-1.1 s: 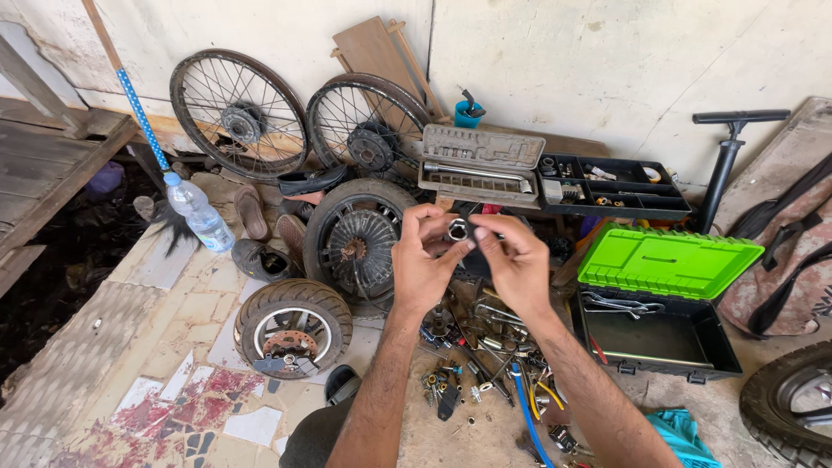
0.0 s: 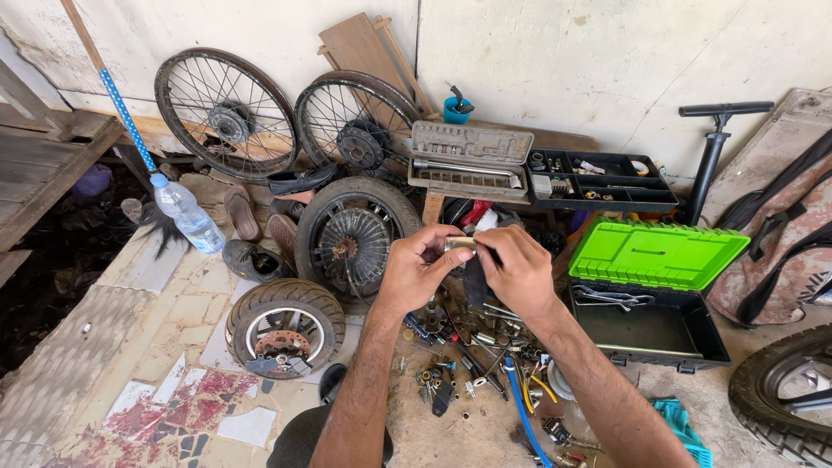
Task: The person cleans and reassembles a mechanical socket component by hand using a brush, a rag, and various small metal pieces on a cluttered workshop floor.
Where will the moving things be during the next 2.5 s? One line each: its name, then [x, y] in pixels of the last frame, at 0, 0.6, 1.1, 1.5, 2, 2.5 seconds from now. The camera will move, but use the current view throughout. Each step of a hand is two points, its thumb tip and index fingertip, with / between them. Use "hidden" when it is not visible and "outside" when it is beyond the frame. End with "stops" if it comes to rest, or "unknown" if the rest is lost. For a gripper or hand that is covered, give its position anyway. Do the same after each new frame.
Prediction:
chrome metal socket: [460, 243] [442, 226] [454, 240] [452, 241] [456, 234] [458, 235]
black rag: [474, 277] [456, 263] [467, 263] [476, 289] [469, 267] [483, 264]
left hand: [467, 255]/[462, 235] [448, 231]/[445, 215] [459, 249]/[463, 230] [456, 257]/[456, 227] [460, 249]/[460, 221] [458, 252]/[457, 221]
right hand: [475, 244]/[483, 238] [455, 264]/[460, 228] [474, 263]/[464, 242] [476, 254]/[459, 242] [473, 261]/[478, 230] [484, 246]/[478, 232]

